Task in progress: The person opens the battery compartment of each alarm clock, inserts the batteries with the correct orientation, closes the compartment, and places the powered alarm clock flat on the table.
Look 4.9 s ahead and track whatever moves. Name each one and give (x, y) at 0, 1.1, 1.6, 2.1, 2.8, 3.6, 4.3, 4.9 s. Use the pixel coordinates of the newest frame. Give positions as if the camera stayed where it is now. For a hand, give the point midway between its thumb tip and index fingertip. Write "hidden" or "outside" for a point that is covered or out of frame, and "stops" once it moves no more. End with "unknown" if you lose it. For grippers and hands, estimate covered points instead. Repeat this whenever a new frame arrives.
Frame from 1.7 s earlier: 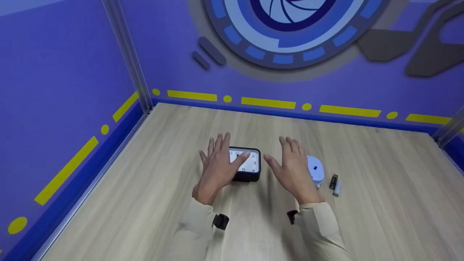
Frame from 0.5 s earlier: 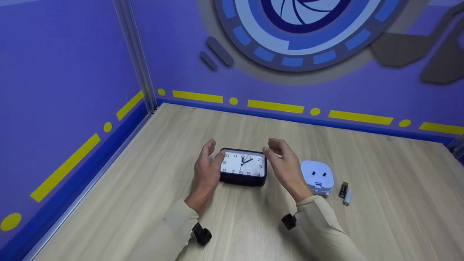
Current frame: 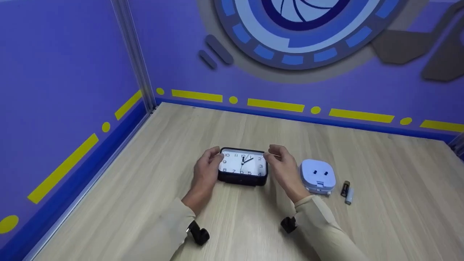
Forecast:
black rectangular alarm clock: (242, 166) (243, 166) (244, 171) (248, 176) (250, 182) (253, 190) (259, 201) (263, 204)
left hand: (223, 154) (220, 169) (221, 173) (224, 177) (226, 185) (227, 198) (227, 210) (233, 212)
right hand: (270, 153) (270, 167) (272, 173) (275, 178) (278, 184) (282, 194) (290, 207) (293, 208)

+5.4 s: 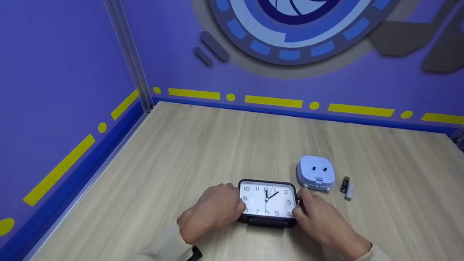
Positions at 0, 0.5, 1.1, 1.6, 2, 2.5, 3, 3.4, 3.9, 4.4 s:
black rectangular alarm clock: (267, 202) (276, 206) (282, 212) (282, 213) (281, 212) (282, 213) (286, 210) (284, 208) (283, 206) (287, 206)
left hand: (238, 207) (247, 207) (250, 213) (253, 208) (253, 207) (254, 208) (260, 208) (262, 202) (261, 199) (271, 199)
right hand: (299, 207) (308, 210) (314, 219) (313, 217) (312, 215) (312, 217) (316, 217) (314, 216) stops

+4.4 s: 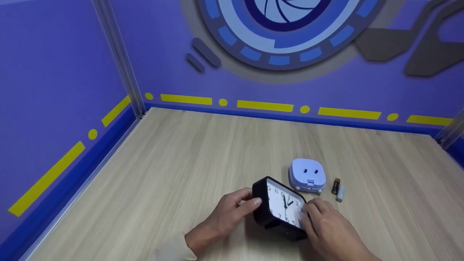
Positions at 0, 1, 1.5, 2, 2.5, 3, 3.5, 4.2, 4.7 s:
black rectangular alarm clock: (280, 208) (279, 206) (281, 206) (283, 208) (282, 207) (282, 209) (284, 209) (289, 208) (289, 205)
left hand: (264, 202) (277, 206) (280, 212) (280, 208) (282, 218) (283, 220) (279, 224) (280, 226) (275, 220)
right hand: (303, 216) (293, 221) (293, 213) (291, 217) (291, 213) (296, 209) (299, 202) (309, 198) (317, 198)

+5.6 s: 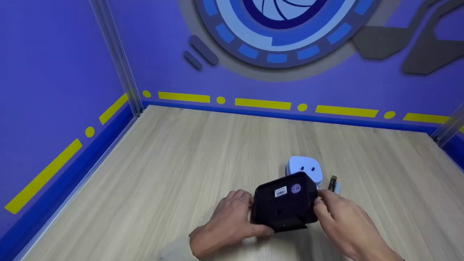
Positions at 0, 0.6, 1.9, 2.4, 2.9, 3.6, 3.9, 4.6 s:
black rectangular alarm clock: (285, 202) (289, 206) (282, 214) stops
left hand: (266, 221) (262, 215) (253, 209) stops
right hand: (315, 198) (320, 203) (314, 217) (313, 220) stops

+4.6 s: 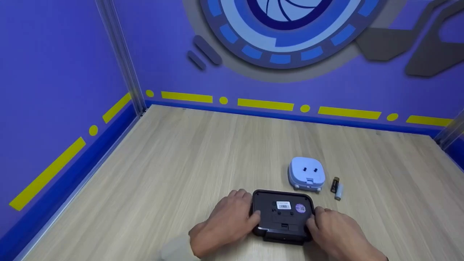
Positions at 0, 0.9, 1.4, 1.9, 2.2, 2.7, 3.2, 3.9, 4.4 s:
right hand: (316, 224) (316, 225) (316, 226) (315, 227) (315, 224) (319, 231) (317, 222) (314, 210) (292, 220)

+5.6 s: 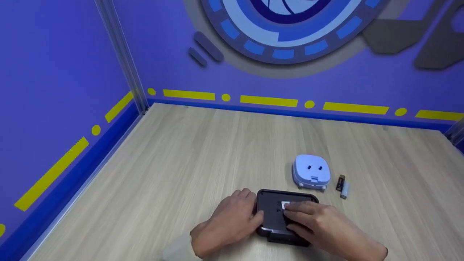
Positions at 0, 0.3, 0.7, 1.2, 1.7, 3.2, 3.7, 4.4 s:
black battery compartment cover: (283, 222) (283, 222) (283, 222) (283, 222) (284, 219) (284, 219) (286, 216) (293, 209)
right hand: (289, 224) (289, 224) (289, 224) (289, 225) (290, 224) (291, 223) (297, 226) (306, 216)

